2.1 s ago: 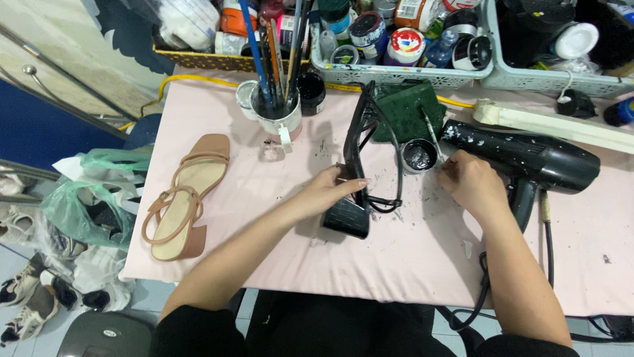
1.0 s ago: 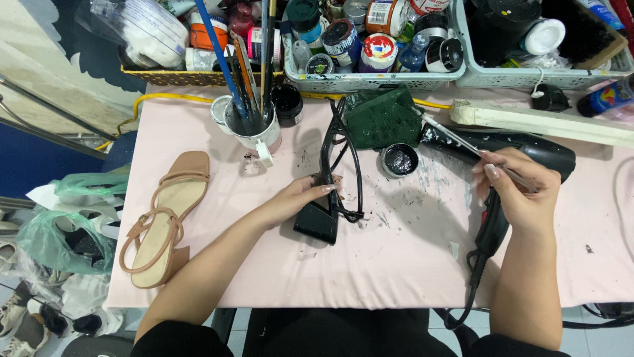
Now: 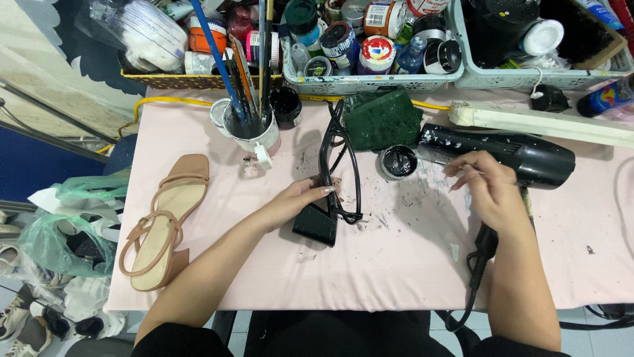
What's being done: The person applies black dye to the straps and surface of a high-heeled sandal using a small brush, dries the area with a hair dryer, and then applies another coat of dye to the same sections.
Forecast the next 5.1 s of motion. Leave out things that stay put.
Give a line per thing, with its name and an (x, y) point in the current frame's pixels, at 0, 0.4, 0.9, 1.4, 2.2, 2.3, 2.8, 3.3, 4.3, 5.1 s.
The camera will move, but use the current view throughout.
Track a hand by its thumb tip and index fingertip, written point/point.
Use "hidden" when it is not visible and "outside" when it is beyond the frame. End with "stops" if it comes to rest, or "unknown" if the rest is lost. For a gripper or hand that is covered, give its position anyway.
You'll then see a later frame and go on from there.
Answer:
thin silver paintbrush: (456, 166) (444, 182) (466, 167) (388, 181) (372, 177) (368, 176) (364, 181) (368, 182) (364, 183) (385, 180)
left hand: (328, 189)/(339, 185) (330, 188)/(339, 185) (330, 188)/(337, 190) (332, 194)/(335, 197) stops
right hand: (470, 170)/(455, 166) (459, 180)/(446, 184) (482, 161)/(461, 161) (390, 186)/(393, 180) (365, 178)/(368, 170) (365, 179)/(368, 171) (363, 183)/(365, 178) (365, 182)/(367, 176) (362, 185)/(364, 180) (376, 176)/(384, 175)

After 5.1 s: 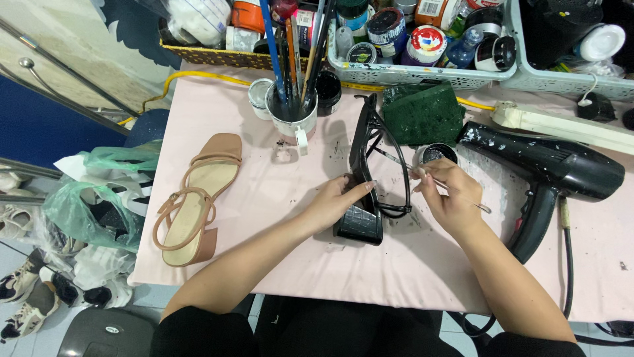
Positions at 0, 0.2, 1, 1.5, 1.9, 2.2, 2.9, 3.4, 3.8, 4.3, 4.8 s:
thin silver paintbrush: (431, 178) (421, 173) (415, 184) (417, 182) (423, 186) (421, 188) (420, 198) (449, 198) (430, 196) (490, 189) (485, 214)
left hand: (370, 185)/(369, 190) (372, 185)/(370, 189) (377, 185)/(372, 187) (378, 191)/(372, 191) (378, 194)/(373, 187) (377, 193)/(373, 188) (377, 191)/(370, 189) (375, 190)/(371, 190) (375, 190)/(370, 191) (371, 187)/(375, 188) (367, 182)/(389, 188)
right hand: (421, 173)/(431, 174) (412, 167)/(419, 165) (407, 178)/(416, 176) (409, 174)/(417, 175) (411, 172)/(419, 176) (408, 170)/(418, 181) (415, 187)/(419, 186) (445, 186)/(448, 190) (420, 195)/(429, 189) (487, 177)/(495, 178) (487, 206)/(491, 209)

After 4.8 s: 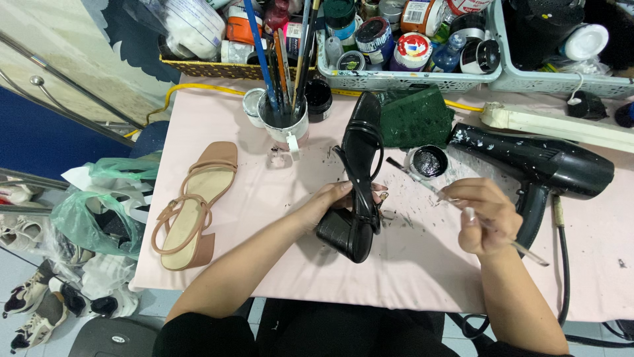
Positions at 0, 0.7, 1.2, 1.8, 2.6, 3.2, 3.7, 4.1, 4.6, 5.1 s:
black high-heeled sandal: (358, 177) (349, 176) (359, 183) (358, 181) (356, 189) (358, 190) (358, 191) (361, 196) (362, 199) (353, 190)
thin silver paintbrush: (466, 211) (501, 185) (461, 201) (444, 191) (497, 130) (445, 141) (437, 143) (455, 142) (458, 141) (482, 135)
left hand: (354, 184)/(378, 189) (341, 175)/(379, 192) (354, 184)/(381, 199) (353, 181)/(381, 195) (340, 195)/(383, 205) (346, 197)/(388, 209) (347, 197)/(386, 208) (348, 204)/(389, 215) (347, 208)/(391, 220) (340, 197)/(384, 209)
right hand: (467, 203)/(471, 206) (507, 181)/(499, 178) (445, 189)/(455, 190) (425, 182)/(434, 177) (493, 123)/(496, 134) (447, 133)/(450, 148) (442, 135)/(448, 148) (451, 135)/(459, 149) (467, 131)/(469, 139) (493, 128)/(494, 131)

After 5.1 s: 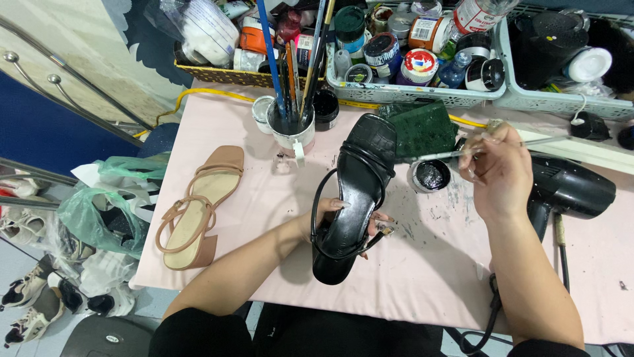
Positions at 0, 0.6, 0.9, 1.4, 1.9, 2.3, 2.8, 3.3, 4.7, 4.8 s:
black high-heeled sandal: (356, 196) (357, 194) (358, 194) (356, 190) (353, 190) (358, 195) (352, 190) (357, 190) (340, 195) (340, 195)
thin silver paintbrush: (483, 149) (425, 215) (416, 213) (490, 198) (440, 230) (399, 216) (413, 176) (380, 186) stops
black paint-speckled hair dryer: (546, 184) (546, 184) (546, 184) (546, 184) (546, 184) (546, 184) (546, 184) (534, 179) (359, 88) (356, 84)
left hand: (342, 203)/(386, 217) (350, 199)/(388, 211) (351, 198)/(386, 210) (350, 204)/(382, 206) (346, 198)/(386, 203) (354, 198)/(379, 211) (350, 185)/(386, 203) (354, 190)/(377, 199) (323, 194)/(302, 181) (321, 190)/(302, 172)
right hand: (493, 142)/(495, 145) (419, 203)/(427, 203) (403, 203)/(416, 204) (541, 210)/(544, 209) (421, 222)/(432, 215) (400, 217)/(405, 211) (422, 192)/(413, 178) (510, 217)/(557, 210) (427, 139)/(425, 97) (429, 134)/(423, 93)

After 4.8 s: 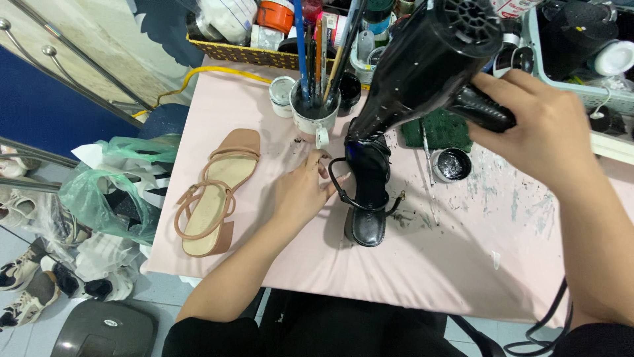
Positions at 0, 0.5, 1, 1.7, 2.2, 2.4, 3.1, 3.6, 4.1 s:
black paint-speckled hair dryer: (436, 64) (431, 54) (429, 62) (494, 100) (515, 117) (534, 130) (534, 140) (516, 107) (513, 108)
left hand: (346, 179)/(325, 159) (337, 176)/(335, 166) (333, 176)/(337, 163) (332, 178)/(334, 163) (334, 193)/(342, 169) (334, 196)/(344, 175) (335, 173)/(325, 161) (343, 189)/(340, 152) (336, 183)/(330, 169)
right hand: (475, 125)/(476, 80) (483, 116)/(483, 68) (476, 118)/(483, 77) (520, 164)/(525, 125) (530, 177)/(531, 147) (539, 190)/(538, 168) (532, 197)/(534, 180) (517, 160)/(530, 141) (515, 161)/(530, 138)

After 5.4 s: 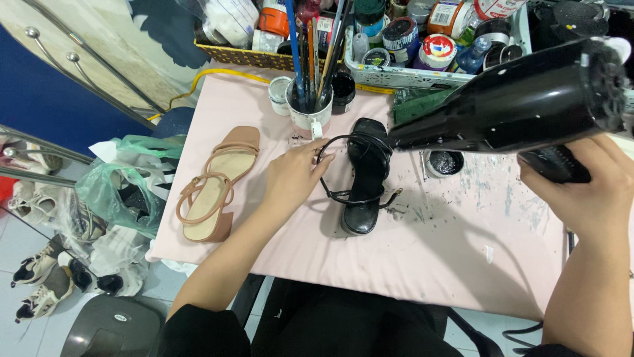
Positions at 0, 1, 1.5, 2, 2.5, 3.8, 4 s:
black paint-speckled hair dryer: (520, 104) (474, 113) (544, 116) (547, 122) (556, 128) (518, 126) (505, 125)
left hand: (331, 159)/(324, 144) (332, 163)/(334, 143) (359, 196)/(370, 163) (364, 195)/(365, 167) (359, 161)/(364, 138) (341, 180)/(343, 158) (358, 191)/(353, 159)
right hand: (526, 160)/(543, 138) (478, 159)/(494, 144) (556, 177)/(565, 177) (551, 176)/(566, 169) (561, 183)/(576, 180) (520, 179)/(538, 156) (508, 176)/(527, 153)

